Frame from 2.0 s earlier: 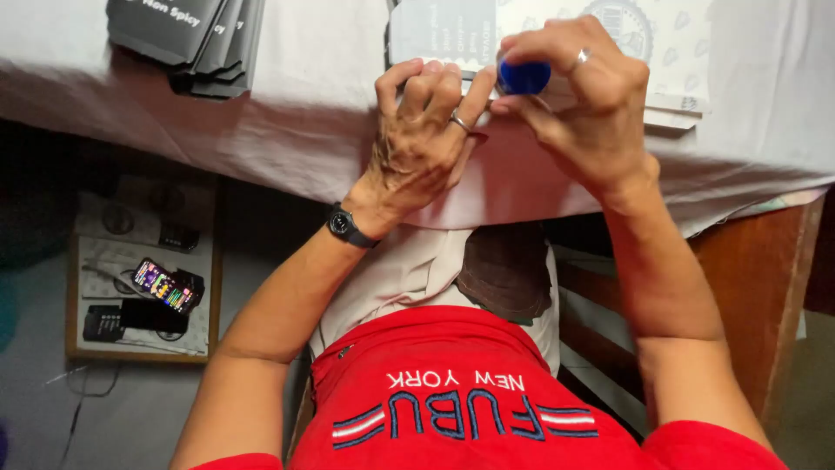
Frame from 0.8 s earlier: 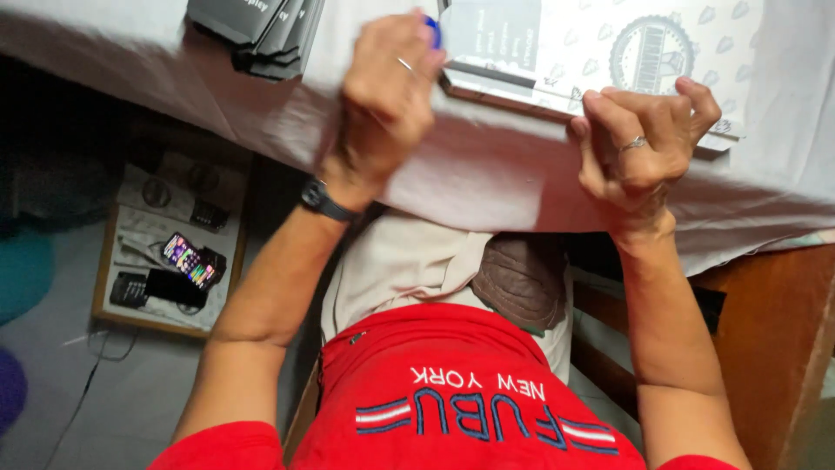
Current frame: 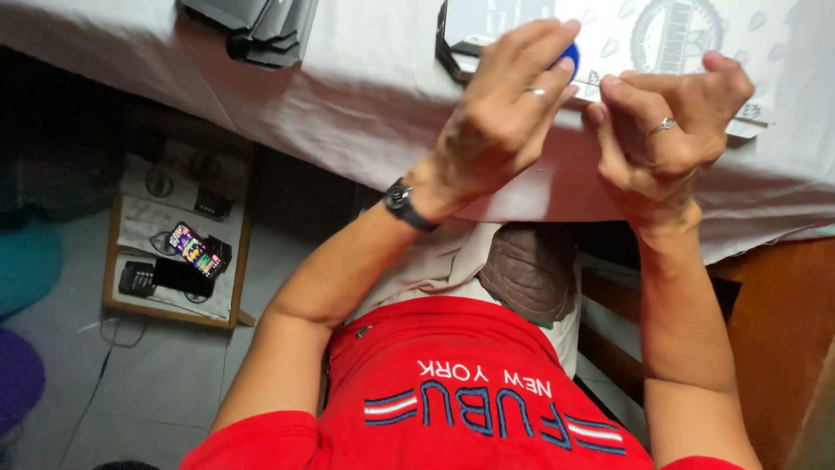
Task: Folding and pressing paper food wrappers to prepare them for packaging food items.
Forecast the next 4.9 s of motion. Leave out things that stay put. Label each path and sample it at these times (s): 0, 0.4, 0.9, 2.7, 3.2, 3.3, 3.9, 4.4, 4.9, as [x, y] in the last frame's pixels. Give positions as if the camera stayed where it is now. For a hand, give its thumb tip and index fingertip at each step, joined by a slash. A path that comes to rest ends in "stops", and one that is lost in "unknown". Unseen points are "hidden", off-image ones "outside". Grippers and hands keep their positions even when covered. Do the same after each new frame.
small jar with blue lid: [565, 60] [416, 8] outside stops
printed shawarma paper wrapper: [613, 46] [609, 39] [605, 20] [604, 0] outside outside [635, 4] stops
left hand: [574, 83]/[569, 66] [403, 23]/outside [468, 34]/[449, 65] [576, 107]/[544, 20] [540, 31]/[517, 42] outside/[504, 17] outside/[486, 18] outside/[483, 17] [546, 0]/[526, 25]
right hand: [599, 92]/[603, 89] [611, 80]/[611, 80] [604, 52]/[619, 73] unknown

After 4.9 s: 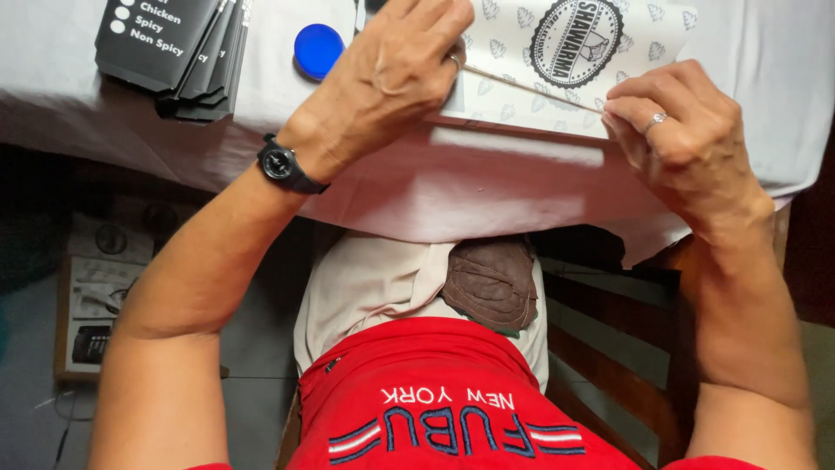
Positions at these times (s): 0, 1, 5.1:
small jar with blue lid: [318, 51] [315, 43] [705, 27]
printed shawarma paper wrapper: [535, 42] [524, 30] [515, 48]
left hand: [452, 42]/[438, 63] [484, 149]/[476, 122] [507, 184]/[534, 71]
right hand: [609, 94]/[622, 107] [335, 72]/[331, 56] [687, 28]/[702, 9]

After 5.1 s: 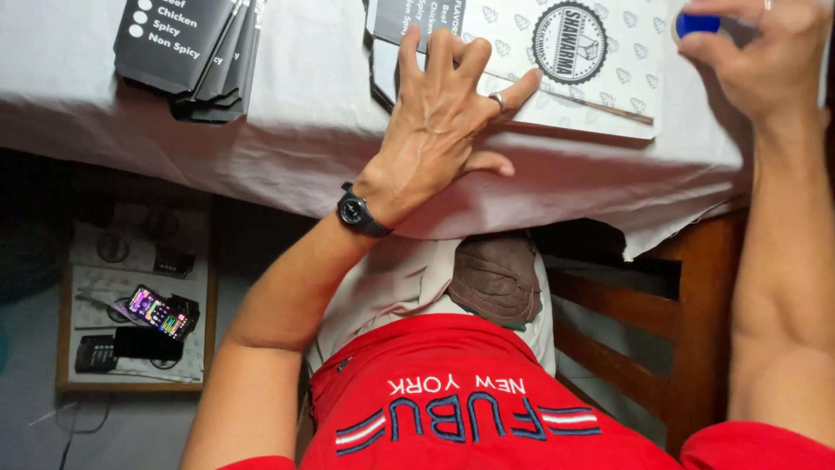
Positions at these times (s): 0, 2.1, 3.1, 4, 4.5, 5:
small jar with blue lid: [698, 25] [710, 56] stops
printed shawarma paper wrapper: [522, 46] [171, 91] stops
printed shawarma paper wrapper: [548, 111] [513, 79] stops
left hand: [513, 178]/[539, 69] [441, 110]/[430, 57] [446, 107]/[438, 95] [444, 104]/[439, 103] [442, 108]/[438, 98] [444, 99]/[440, 99]
right hand: [680, 27]/[694, 8] [564, 128]/[579, 115] [576, 108]/[589, 117] [567, 124]/[587, 123] [577, 118]/[590, 124] [581, 111]/[594, 118]

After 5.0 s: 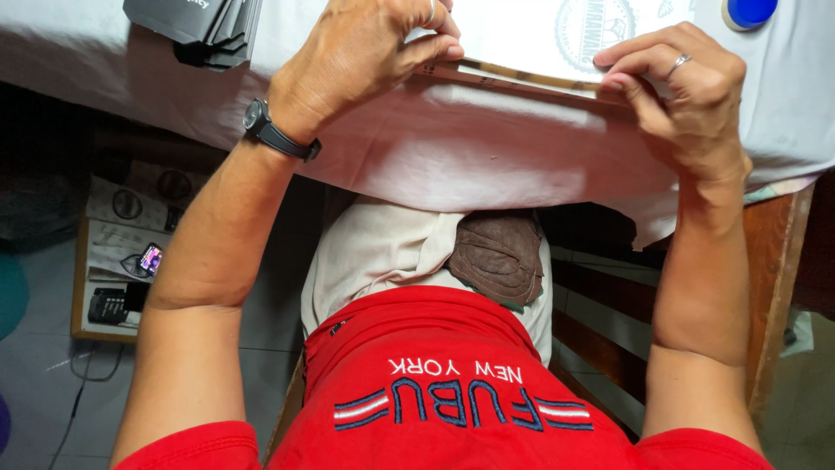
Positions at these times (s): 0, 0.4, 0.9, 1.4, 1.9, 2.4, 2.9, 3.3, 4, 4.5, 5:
printed shawarma paper wrapper: [530, 31] [529, 33] [528, 34] [528, 36] [532, 33] [532, 32] [525, 23] [526, 17] outside outside outside
left hand: [455, 46]/[450, 48] [453, 55]/[448, 53] [451, 47]/[452, 43] [453, 55]/[452, 48] [463, 64]/[448, 39] [464, 36]/[435, 44] [462, 50]/[439, 40] [418, 42]/[402, 42] [425, 26]/[400, 30] [426, 13]/[406, 15] [435, 69]/[460, 30]
right hand: [599, 67]/[613, 76] [600, 63]/[612, 80] [593, 74]/[608, 84] [593, 73]/[608, 82] [607, 58]/[622, 78] [605, 65]/[619, 80] [483, 53]/[499, 57] [488, 47]/[495, 58] [492, 52]/[511, 49] [499, 52]/[515, 46] [511, 55]/[539, 49]

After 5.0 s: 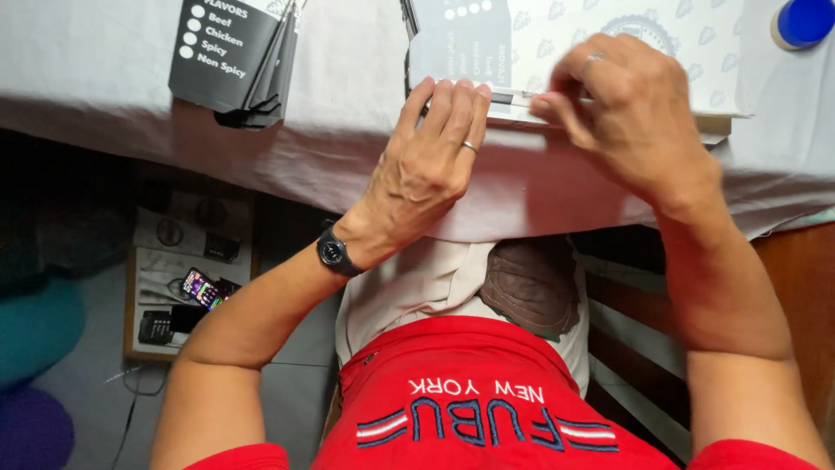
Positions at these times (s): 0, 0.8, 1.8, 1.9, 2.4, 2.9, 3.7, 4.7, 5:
small jar with blue lid: [804, 23] [804, 23] hidden hidden hidden hidden [741, 122] [526, 97] [488, 90]
printed shawarma paper wrapper: [568, 42] [568, 54] [568, 67] [572, 63] [562, 69] [574, 68] [572, 77] [531, 56] [552, 74]
left hand: [458, 125]/[482, 86] [486, 187]/[549, 99] [497, 184]/[582, 98] [494, 174]/[581, 97] [485, 164]/[575, 95] [472, 133]/[573, 95] [467, 130]/[569, 92] [499, 108]/[520, 78] [526, 147]/[507, 75]
right hand: [535, 98]/[564, 91] [595, 108]/[613, 100] [645, 115]/[656, 112] [654, 112]/[681, 112] [695, 111]/[727, 91] unknown

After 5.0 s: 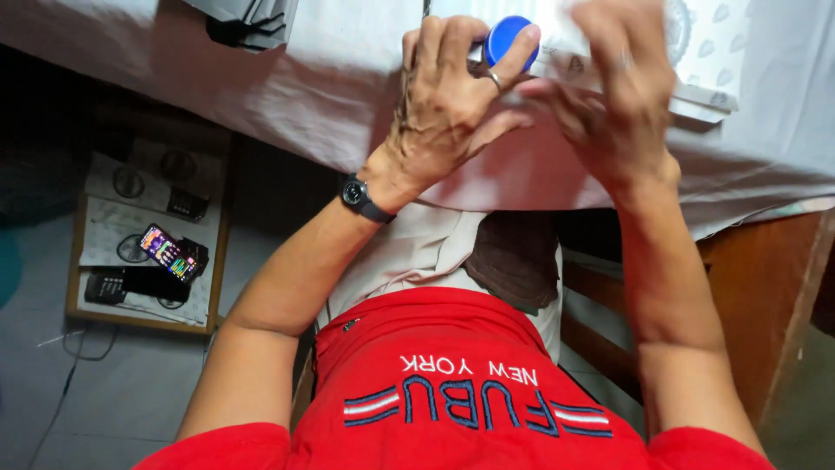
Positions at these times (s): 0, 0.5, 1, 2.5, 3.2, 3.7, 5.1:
small jar with blue lid: [511, 44] [471, 29] [432, 14] outside stops
printed shawarma paper wrapper: [581, 33] [577, 20] [574, 19] [596, 10] outside outside [603, 16]
left hand: [543, 109]/[535, 28] [491, 54]/[498, 40] [447, 47]/[460, 36] [532, 77]/[505, 59] [551, 94]/[526, 8] [551, 95]/[525, 11] outside/[475, 5]
right hand: [525, 78]/[572, 16] [594, 80]/[580, 72] [582, 82]/[582, 72] outside outside outside [681, 86]/[689, 95]

